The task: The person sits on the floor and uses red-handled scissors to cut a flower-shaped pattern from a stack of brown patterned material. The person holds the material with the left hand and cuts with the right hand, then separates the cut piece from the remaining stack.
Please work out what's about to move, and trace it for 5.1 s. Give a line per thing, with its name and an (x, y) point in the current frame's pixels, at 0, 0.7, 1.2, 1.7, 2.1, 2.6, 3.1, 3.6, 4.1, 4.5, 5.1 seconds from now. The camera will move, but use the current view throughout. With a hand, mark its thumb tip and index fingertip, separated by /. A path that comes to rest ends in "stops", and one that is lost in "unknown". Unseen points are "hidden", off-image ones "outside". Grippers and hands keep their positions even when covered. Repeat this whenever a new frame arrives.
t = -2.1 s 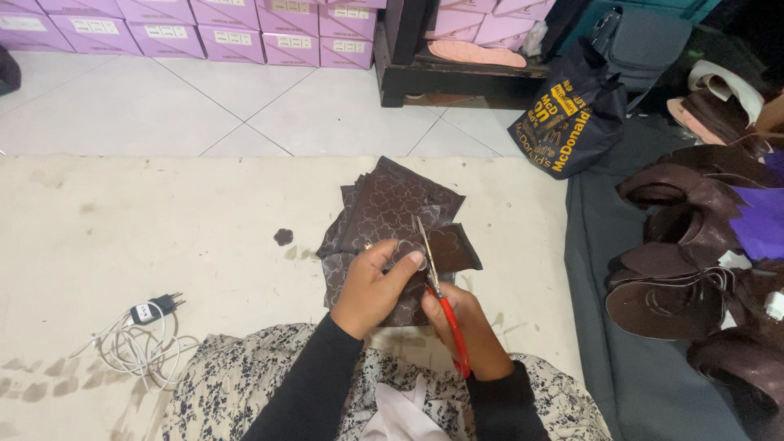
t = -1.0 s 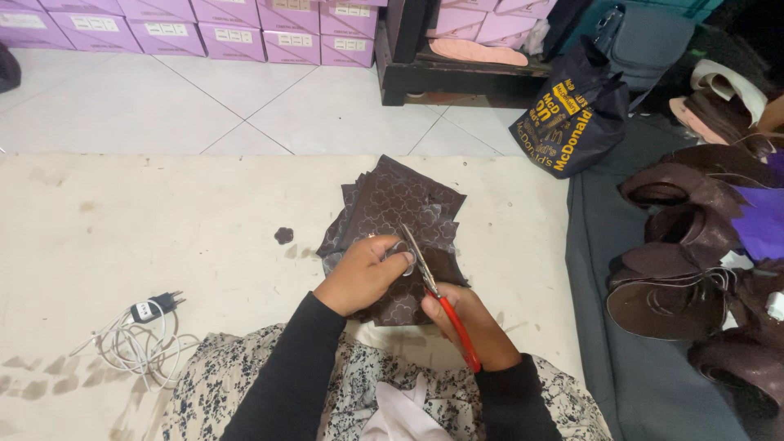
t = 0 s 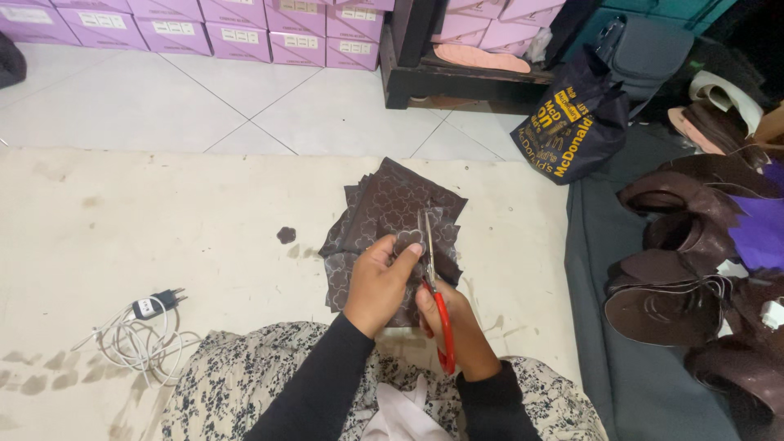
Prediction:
small folded brown leather piece: (439, 269) (414, 284) (408, 292) (405, 292) (401, 291) stops

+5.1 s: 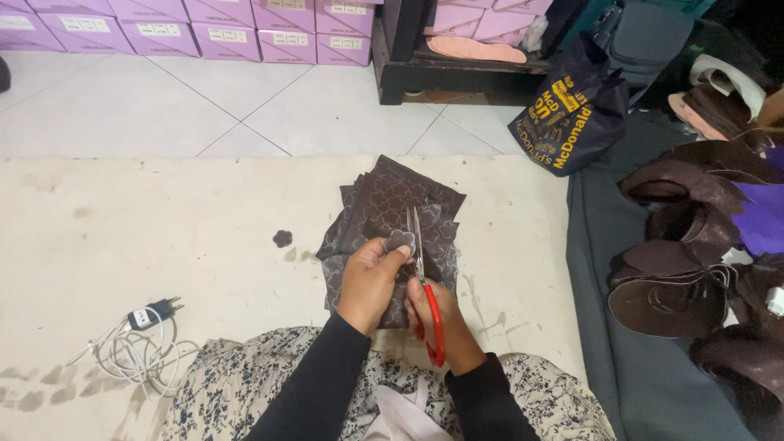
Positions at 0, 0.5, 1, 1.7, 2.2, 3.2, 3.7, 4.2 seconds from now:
red-handled scissors: (423, 281) (423, 282) (424, 282) (424, 283) (436, 277) (445, 292) (577, 322) (537, 336)
brown flower-shaped cutout: (399, 244) (400, 246) (402, 249) (400, 248) (403, 248) (388, 272) hidden hidden
small folded brown leather piece: (397, 298) (396, 300) (395, 302) (393, 303) (396, 333) stops
left hand: (403, 249)/(410, 251) (405, 252)/(410, 254) (406, 256)/(408, 261) (404, 256)/(407, 257) (404, 254)/(409, 250) (391, 279)/(394, 278) (399, 325)/(391, 320) (393, 323)/(392, 322)
right hand: (413, 279)/(411, 307) (417, 281)/(413, 312) (419, 282)/(412, 309) (418, 281)/(415, 312) (428, 274)/(419, 301) (421, 293)/(436, 294) (592, 334)/(583, 300) (539, 354)/(546, 330)

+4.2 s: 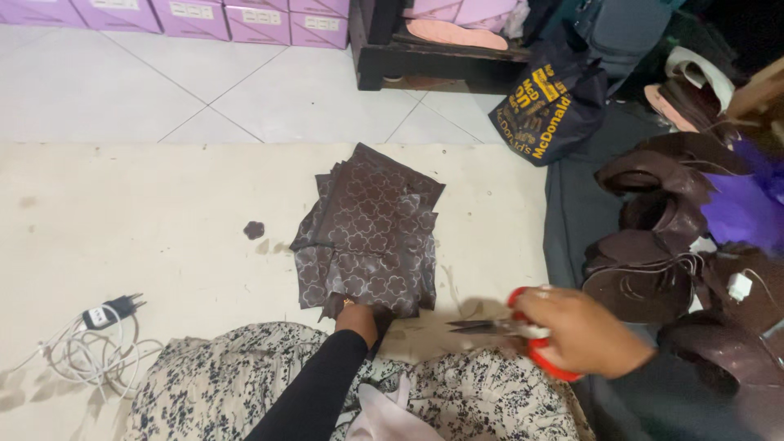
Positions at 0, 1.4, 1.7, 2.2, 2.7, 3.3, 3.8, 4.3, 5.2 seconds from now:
red-handled scissors: (514, 327) (469, 308) (454, 312) (441, 278) (465, 253) (444, 248) (446, 233) (453, 250) (545, 230)
small folded brown leather piece: (377, 321) (377, 321) (374, 324) (379, 270) (391, 257) (391, 273) (382, 232) (393, 251) (474, 251)
left hand: (372, 315)/(371, 314) (366, 312)/(356, 286) (357, 302)/(362, 287) (363, 257)/(365, 250) (350, 283)/(360, 235) (381, 255)/(382, 247) (358, 238)/(357, 235) (376, 262)/(376, 253) (356, 269)/(351, 251)
right hand: (516, 345)/(524, 321) (454, 323)/(467, 310) (441, 326)/(455, 317) (422, 281)/(419, 290) (427, 266)/(419, 251) (418, 270)/(427, 261) (422, 253)/(437, 250) (421, 252)/(416, 249) (497, 240)/(506, 236)

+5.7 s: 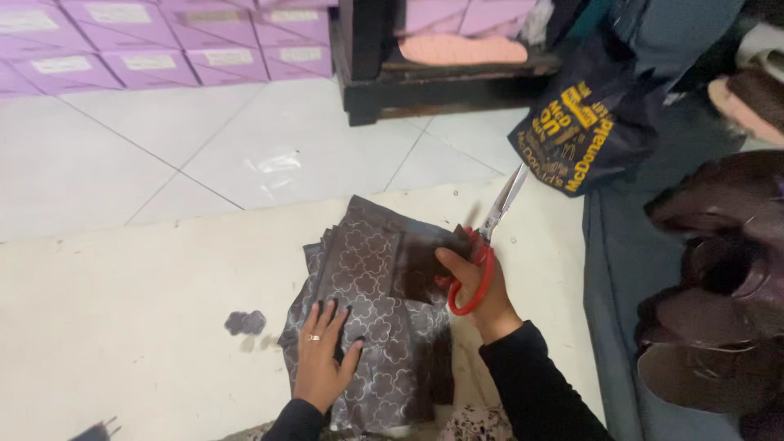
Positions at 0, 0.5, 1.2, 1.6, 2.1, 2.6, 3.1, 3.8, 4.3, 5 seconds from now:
red-handled scissors: (484, 236) (475, 257) (477, 292) (458, 258) (453, 256) (451, 209) (432, 263) (392, 174) (324, 209) (498, 243)
small folded brown leather piece: (429, 263) (426, 279) (418, 324) (409, 281) (400, 284) (387, 227) (373, 159) (367, 55) (315, 109) (435, 109)
left hand: (358, 342)/(342, 310) (331, 332)/(299, 300) (345, 329)/(336, 301) (370, 307)/(365, 277) (340, 295)/(365, 292) (382, 250)/(387, 241) (365, 188)/(369, 188) (324, 99)/(342, 86) (276, 138)/(294, 132) (399, 149)/(405, 136)
right hand: (442, 256)/(446, 238) (437, 271)/(440, 252) (434, 314)/(442, 299) (422, 277)/(427, 267) (417, 271)/(418, 257) (408, 225)/(424, 211) (415, 284)/(418, 288) (359, 198)/(359, 200) (281, 232)/(291, 214) (474, 272)/(472, 280)

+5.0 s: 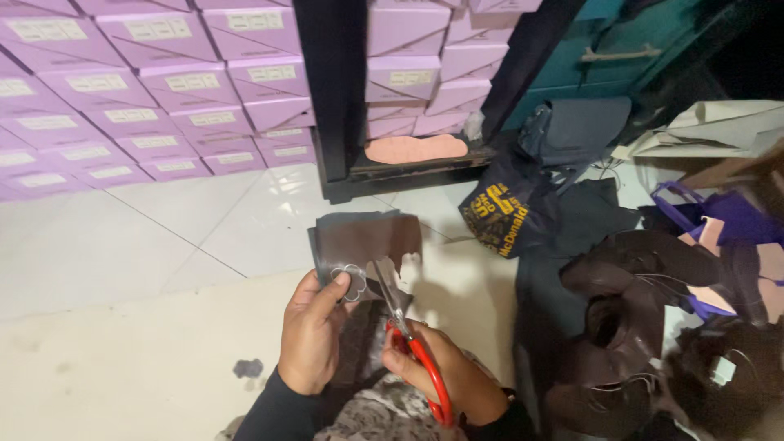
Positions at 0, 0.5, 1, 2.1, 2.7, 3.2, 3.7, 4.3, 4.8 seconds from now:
red-handled scissors: (405, 333) (450, 315) (438, 279) (406, 300) (380, 301) (377, 301) (407, 282) (425, 260) (417, 292)
small folded brown leather piece: (364, 250) (380, 252) (389, 275) (353, 312) (322, 322) (320, 327) (352, 299) (368, 268) (356, 303)
left hand: (340, 279)/(344, 268) (375, 279)/(380, 271) (390, 310)/(393, 299) (253, 404)/(253, 391) (281, 429)/(282, 418) (280, 430)/(281, 419) (286, 403)/(287, 395) (275, 395)/(277, 388) outside
right hand: (386, 355)/(390, 356) (430, 344)/(445, 344) (405, 297)/(419, 288) (374, 327)/(384, 313) (350, 335)/(358, 321) (348, 337)/(351, 313) (377, 312)/(387, 305) (391, 287)/(402, 279) (384, 322)/(395, 312)

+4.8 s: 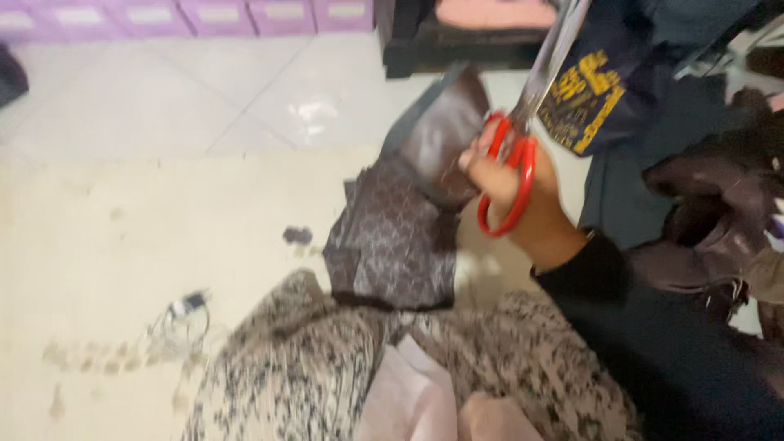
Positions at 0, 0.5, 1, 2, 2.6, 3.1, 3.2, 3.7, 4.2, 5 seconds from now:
red-handled scissors: (519, 123) (511, 147) (510, 182) (535, 144) (512, 169) (456, 219) (458, 223) (444, 240) (450, 245) (462, 232)
small folded brown leather piece: (441, 137) (429, 173) (424, 211) (429, 150) (419, 141) (376, 96) (392, 96) (433, 160) (430, 160) (444, 148)
left hand: (280, 343)/(283, 335) (222, 367)/(234, 347) (171, 353)/(176, 356) (401, 178)/(403, 171) (391, 172)/(398, 158) (369, 136)/(374, 121) (380, 143)/(385, 134) (406, 186)/(404, 176) (411, 184)/(407, 178) (428, 181)/(421, 178)
right hand: (472, 161)/(486, 150) (458, 189)/(474, 177) (459, 224)/(473, 210) (470, 167)/(494, 158) (464, 189)/(475, 188) (434, 246)/(447, 254) (439, 249)/(449, 259) (421, 271)/(419, 246) (427, 269)/(419, 249) (455, 246)/(427, 240)

